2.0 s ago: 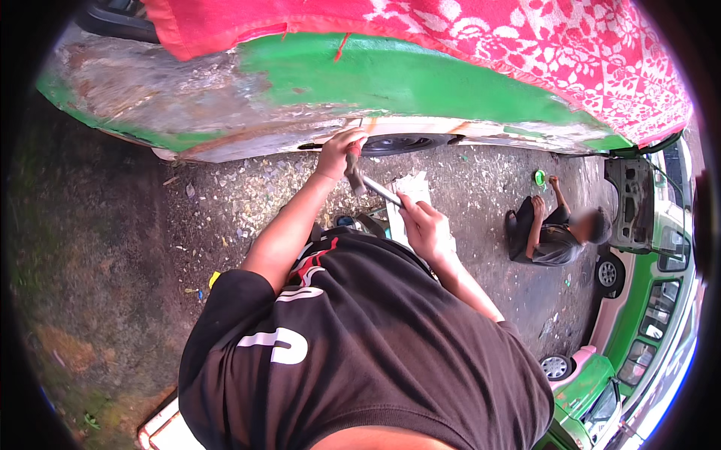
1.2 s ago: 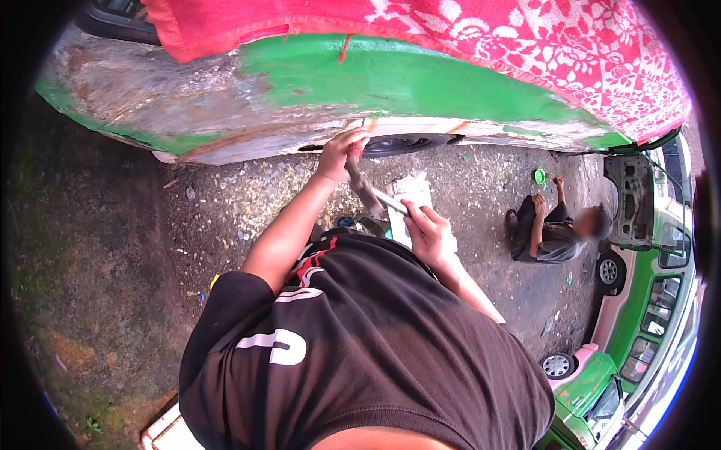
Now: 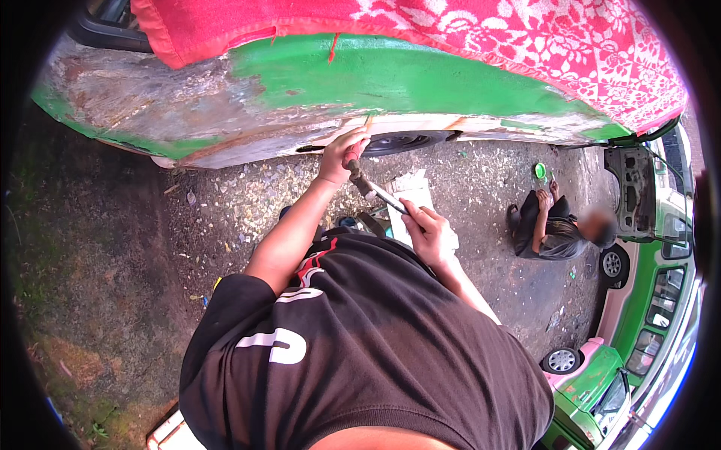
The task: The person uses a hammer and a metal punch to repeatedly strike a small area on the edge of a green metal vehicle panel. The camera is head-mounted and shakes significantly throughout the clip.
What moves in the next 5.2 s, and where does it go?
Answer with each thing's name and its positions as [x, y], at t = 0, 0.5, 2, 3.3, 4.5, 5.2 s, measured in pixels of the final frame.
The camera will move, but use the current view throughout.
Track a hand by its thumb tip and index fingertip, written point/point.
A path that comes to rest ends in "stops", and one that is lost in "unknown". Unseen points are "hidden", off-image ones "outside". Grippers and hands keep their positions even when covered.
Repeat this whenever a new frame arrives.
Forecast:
metal-handled hammer: [383, 195] [382, 194] [390, 185] [338, 182] [369, 170] [370, 168]
red-handled metal punch: [353, 151] [347, 149] [331, 163] [272, 210] [315, 165] [323, 163]
left hand: [367, 144]/[366, 133] [360, 144]/[358, 134] [338, 159]/[341, 148] [274, 198]/[271, 192] [320, 160]/[320, 153] [326, 164]/[329, 148]
right hand: [404, 217]/[402, 197] [404, 218]/[402, 197] [406, 209]/[406, 190] [363, 197]/[359, 187] [387, 186]/[385, 179] [388, 184]/[387, 177]

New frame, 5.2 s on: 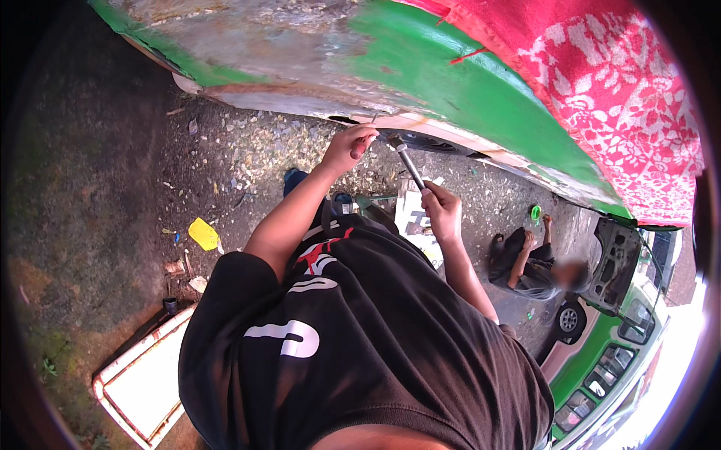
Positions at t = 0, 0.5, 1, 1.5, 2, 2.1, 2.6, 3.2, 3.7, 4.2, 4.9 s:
metal-handled hammer: [411, 168] [381, 187] [386, 173] [390, 165] [397, 184] [399, 185] [403, 181] [398, 170] [392, 166] [404, 174] [401, 178]
red-handled metal punch: [363, 143] [367, 139] [369, 133] [371, 129] [355, 144] [357, 144] [363, 142] [371, 133] [373, 127] [367, 125] [354, 149]
left hand: [364, 145]/[375, 131] [373, 138]/[379, 129] [375, 129]/[380, 124] [373, 129]/[376, 120] [362, 140]/[368, 133] [365, 140]/[371, 133] [371, 138]/[377, 132] [376, 135]/[380, 127] [380, 130]/[382, 121] [378, 129]/[379, 121] [359, 148]/[369, 137]
right hand: [425, 191]/[423, 182] [404, 209]/[398, 188] [407, 201]/[401, 178] [410, 197]/[406, 174] [413, 211]/[413, 190] [415, 213]/[414, 191] [417, 209]/[418, 187] [413, 201]/[413, 178] [411, 198]/[410, 177] [419, 199]/[419, 178] [415, 208]/[417, 184]

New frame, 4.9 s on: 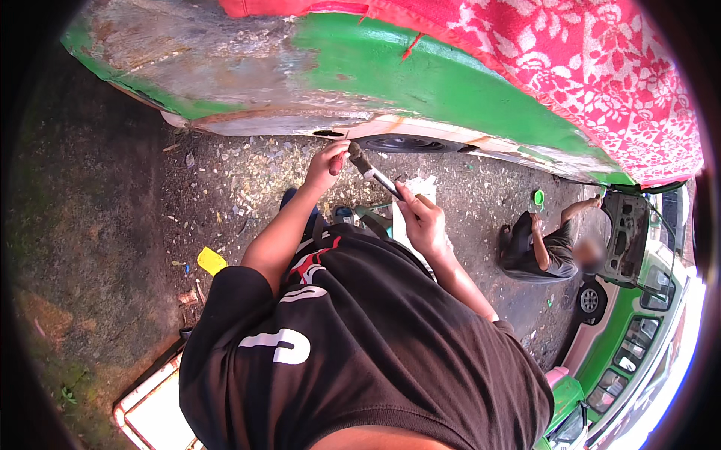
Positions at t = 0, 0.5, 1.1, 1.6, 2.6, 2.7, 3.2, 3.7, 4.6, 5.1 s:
metal-handled hammer: [381, 179] [384, 186] [375, 184] [361, 178] [381, 185] [379, 186] [367, 179] [383, 182] [358, 180] [375, 170]
red-handled metal punch: [338, 160] [342, 152] [343, 146] [344, 145] [344, 151] [345, 148] [346, 145] [340, 151] [338, 146] [334, 148]
left hand: [342, 158]/[350, 146] [351, 147]/[354, 139] [355, 144]/[353, 133] [349, 140]/[355, 133] [354, 146]/[353, 137] [356, 144]/[354, 136] [354, 145]/[354, 135] [349, 148]/[348, 139] [346, 141]/[347, 134] [343, 146]/[343, 135]
right hand: [400, 205]/[397, 182] [403, 212]/[401, 190] [396, 210]/[392, 187] [386, 200]/[378, 181] [402, 212]/[397, 189] [401, 213]/[396, 190] [391, 201]/[384, 181] [401, 210]/[399, 187] [386, 204]/[374, 183] [386, 199]/[390, 177]

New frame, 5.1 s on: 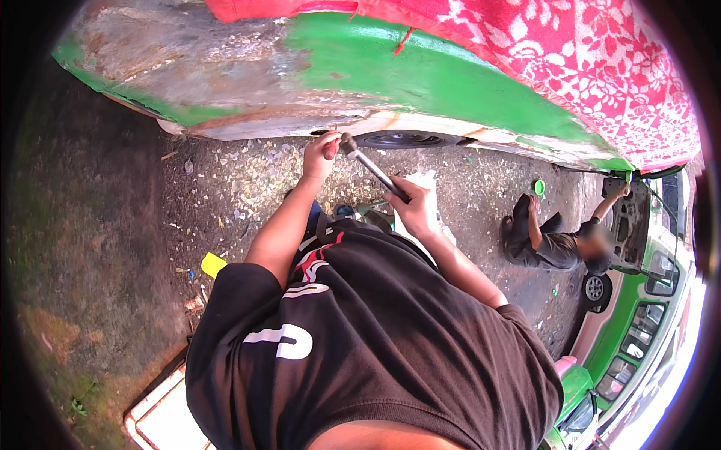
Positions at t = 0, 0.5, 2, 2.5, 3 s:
metal-handled hammer: [373, 168] [399, 168] [369, 179] [372, 178] [385, 180]
right hand: [386, 196]/[388, 173] [407, 194]/[412, 183] [389, 195]/[392, 189] [391, 195]/[394, 192] [402, 198]/[404, 194]

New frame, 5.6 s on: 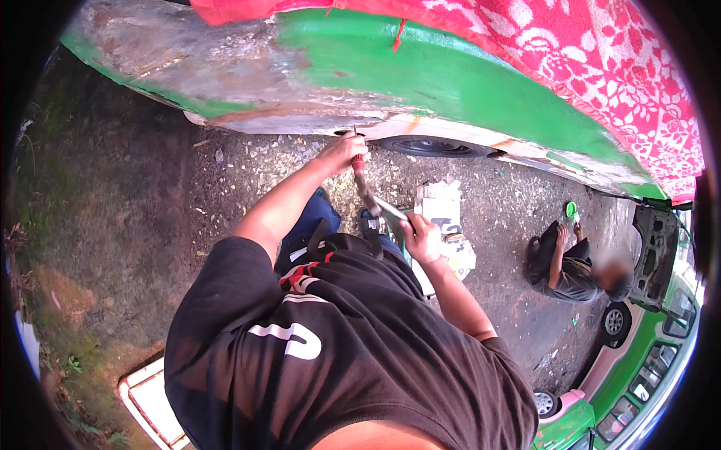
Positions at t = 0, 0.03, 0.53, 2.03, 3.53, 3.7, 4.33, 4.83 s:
metal-handled hammer: [386, 207] [384, 200] [385, 189] [389, 143] [376, 117] [363, 115] [278, 159] [284, 154]
red-handled metal punch: [358, 157] [357, 156] [358, 151] [328, 142] [312, 136] [315, 135] [325, 137] [351, 136]
left hand: [361, 159]/[360, 158] [360, 158]/[359, 158] [364, 155]/[359, 154] [340, 132]/[334, 132] [324, 126]/[326, 122] [326, 126]/[329, 122] [337, 126]/[339, 123] [363, 132]/[363, 130]
right hand: [401, 217]/[405, 210] [400, 215]/[405, 208] [401, 207]/[405, 202] [401, 159]/[410, 155] [391, 131]/[402, 130] [379, 127]/[389, 126] [322, 152]/[292, 150] [330, 152]/[296, 150]

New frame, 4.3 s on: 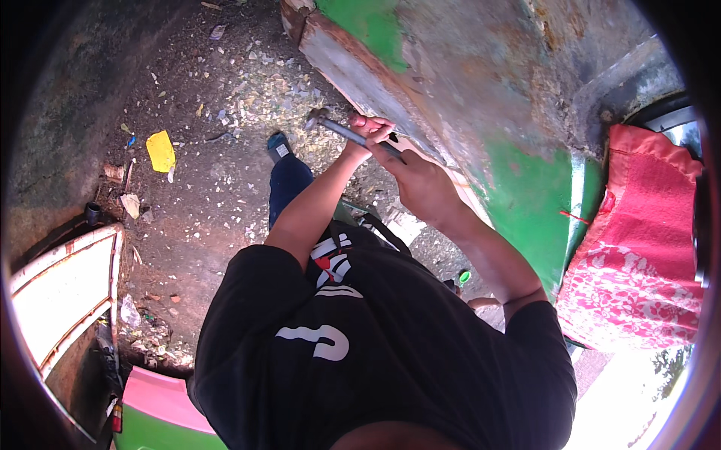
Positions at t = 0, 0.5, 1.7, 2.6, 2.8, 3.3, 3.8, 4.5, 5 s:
metal-handled hammer: [350, 135] [365, 139] [390, 159] [358, 143] [353, 146] [363, 139] [357, 144] [343, 138] [369, 143]
red-handled metal punch: [370, 125] [390, 142] [356, 140] [369, 134] [365, 133] [374, 130] [369, 130] [373, 127] [378, 127]
left hand: [390, 127]/[393, 125] [403, 149]/[404, 147] [380, 138]/[383, 132] [385, 134]/[387, 130] [386, 135]/[389, 131] [387, 134]/[387, 130] [388, 131]/[390, 127] [392, 129]/[394, 126] [398, 129]/[398, 127]
right hand: [405, 174]/[378, 145] [416, 184]/[387, 152] [422, 198]/[409, 168] [407, 181]/[376, 153] [400, 181]/[368, 155] [407, 175]/[375, 147] [405, 179]/[372, 149] [402, 188]/[371, 156] [409, 184]/[385, 153]

